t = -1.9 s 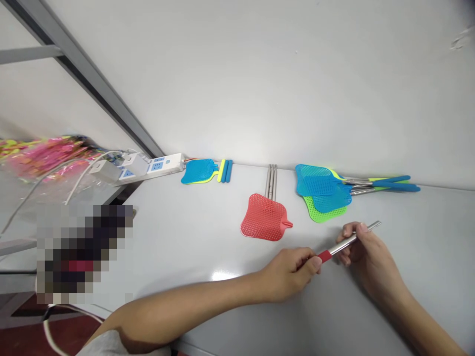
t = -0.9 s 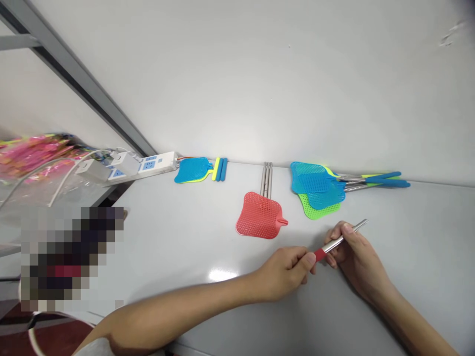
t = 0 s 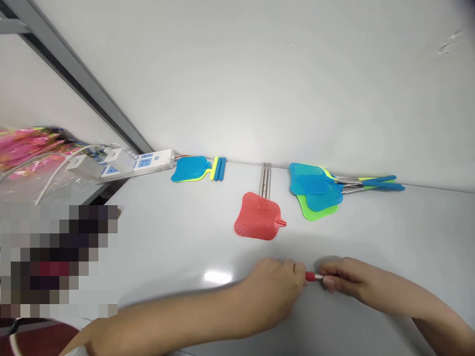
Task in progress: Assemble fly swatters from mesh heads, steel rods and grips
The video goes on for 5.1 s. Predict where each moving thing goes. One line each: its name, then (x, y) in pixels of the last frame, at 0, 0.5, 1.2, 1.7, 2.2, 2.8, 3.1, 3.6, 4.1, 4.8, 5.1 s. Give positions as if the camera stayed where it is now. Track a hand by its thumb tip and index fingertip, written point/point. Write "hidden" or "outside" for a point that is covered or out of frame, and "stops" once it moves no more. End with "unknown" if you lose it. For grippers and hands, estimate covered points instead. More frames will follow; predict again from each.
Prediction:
steel rod with red grip: (313, 277) (308, 286) (312, 289) (319, 264) (315, 265) (297, 291) (295, 287) (296, 295) (296, 295) (287, 289) (290, 291)
left hand: (285, 289)/(293, 290) (286, 305)/(291, 301) (307, 290)/(294, 299) (283, 241)/(268, 256) (288, 253)/(276, 265) (284, 291)/(272, 298) (283, 286)/(270, 296) (284, 293)/(264, 287) (281, 293)/(262, 286) (274, 288)/(260, 287) (282, 289)/(262, 293)
right hand: (326, 278)/(333, 295) (313, 287)/(322, 305) (315, 289)/(318, 310) (324, 268)/(322, 285) (319, 266)/(317, 286) (303, 289)/(315, 317) (300, 284)/(310, 312) (302, 291)/(301, 316) (309, 298)/(310, 324) (299, 291)/(300, 313) (301, 293)/(304, 315)

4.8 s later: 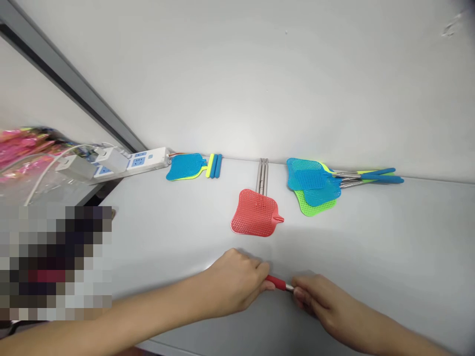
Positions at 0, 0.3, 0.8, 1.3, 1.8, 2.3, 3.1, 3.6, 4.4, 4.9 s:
steel rod with red grip: (284, 286) (287, 287) (291, 291) (290, 288) (292, 299) stops
left hand: (272, 285)/(258, 284) (279, 286)/(260, 290) (283, 288)/(258, 294) (273, 285)/(253, 287) (260, 294)/(252, 303) (267, 303)/(255, 305) (275, 298)/(257, 311) (279, 297)/(258, 318) (278, 296)/(248, 309) (277, 296)/(247, 305)
right hand: (297, 288)/(298, 309) (299, 289)/(302, 311) (298, 290)/(308, 314) (294, 287)/(310, 314) (300, 295)/(310, 322) (300, 296)/(310, 325) (301, 297)/(313, 324) stops

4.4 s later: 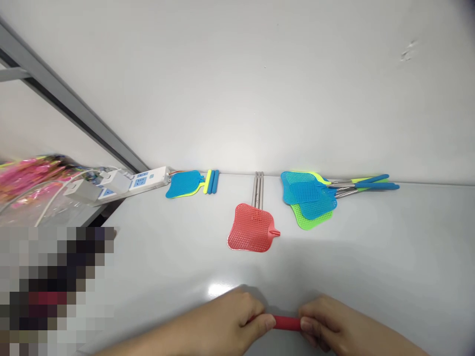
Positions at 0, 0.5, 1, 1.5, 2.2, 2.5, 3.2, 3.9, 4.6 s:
steel rod with red grip: (294, 323) (293, 323) (293, 322) (291, 317) (291, 316) (291, 315) (291, 315) (291, 314) (302, 282)
left hand: (275, 319)/(245, 334) (275, 318)/(243, 330) (275, 317)/(244, 330) (274, 313)/(245, 327) (275, 310)/(245, 324) (274, 310)/(246, 326) (273, 309)/(249, 326) (273, 303)/(249, 321) (275, 280)/(267, 314)
right hand: (303, 323)/(320, 351) (301, 322)/(318, 350) (302, 321)/(317, 351) (299, 315)/(315, 347) (297, 313)/(315, 345) (296, 312)/(314, 346) (297, 313)/(316, 348) (295, 310)/(312, 347) (319, 291)/(295, 266)

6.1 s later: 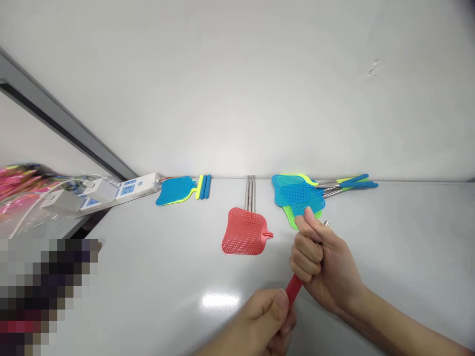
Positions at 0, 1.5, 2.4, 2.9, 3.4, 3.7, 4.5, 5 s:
steel rod with red grip: (298, 280) (299, 286) (296, 281) (272, 261) (319, 201) (320, 208) (323, 217) (317, 227)
red mesh swatter head: (245, 231) (245, 231) (245, 231) (245, 231) (245, 231) (247, 232) (242, 232) (237, 226)
left hand: (289, 287)/(285, 329) (283, 293)/(276, 337) (280, 285)/(270, 329) (262, 262)/(278, 307) (243, 237)/(243, 230) (243, 236)/(230, 212) (234, 225)/(236, 225) (227, 219)/(230, 220)
right hand: (307, 208)/(318, 244) (302, 217)/(319, 254) (299, 217)/(316, 251) (262, 247)/(258, 273) (314, 186)/(304, 202) (311, 199)/(310, 214) (310, 210)/(314, 224) (310, 227)/(316, 241)

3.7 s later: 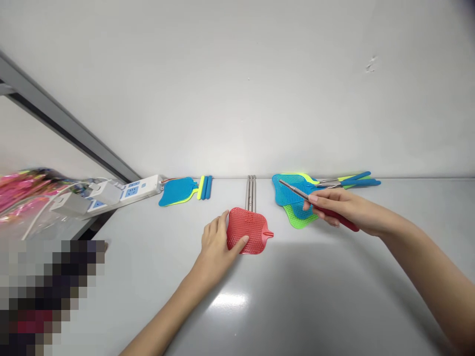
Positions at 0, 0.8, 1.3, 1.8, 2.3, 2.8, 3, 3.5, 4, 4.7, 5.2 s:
steel rod with red grip: (319, 207) (322, 215) (316, 226) (312, 233) (312, 234) (309, 233) (309, 234) (307, 239) (309, 240) (321, 230) (316, 237)
red mesh swatter head: (247, 231) (242, 231) (237, 226) (240, 229) (240, 229) (235, 229) (236, 231) (238, 235) (243, 240) (246, 252) (246, 258)
left hand: (244, 235)/(230, 212) (234, 225)/(236, 224) (227, 219)/(230, 220) (229, 221)/(234, 223) (231, 222)/(237, 218) (235, 226)/(242, 225) (239, 231)/(246, 227) (242, 234)/(249, 229) (250, 240)/(253, 235) (247, 243)/(256, 236) (253, 244)/(255, 240)
right hand: (310, 198)/(310, 213) (309, 209)/(314, 223) (309, 226)/(316, 239) (308, 235)/(311, 248) (307, 234)/(313, 247) (303, 235)/(317, 247) (304, 235)/(313, 247) (301, 236)/(307, 252) (296, 239)/(306, 255) (334, 226)/(326, 232) (322, 238)/(352, 247)

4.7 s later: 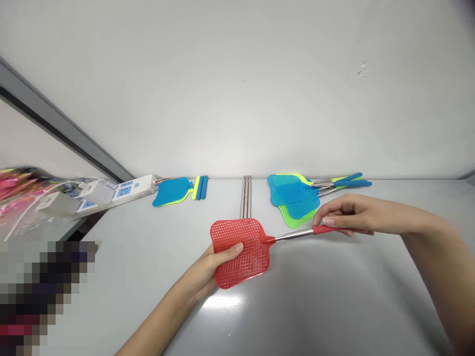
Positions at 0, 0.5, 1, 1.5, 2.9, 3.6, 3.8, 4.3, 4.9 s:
steel rod with red grip: (315, 230) (310, 237) (304, 234) (308, 237) (308, 241) (305, 240) (304, 238) stops
left hand: (242, 244)/(251, 236) (248, 245)/(250, 241) (243, 239)/(245, 234) (237, 235)/(244, 231) (241, 240)/(243, 243) (238, 234)/(244, 238) stops
right hand: (327, 226)/(319, 232) (315, 238)/(344, 246) (308, 232)/(306, 244) (321, 245)/(333, 252) (312, 244)/(314, 256) (309, 241)/(335, 250) (308, 241)/(335, 248) (306, 240)/(332, 250) (304, 240)/(332, 245)

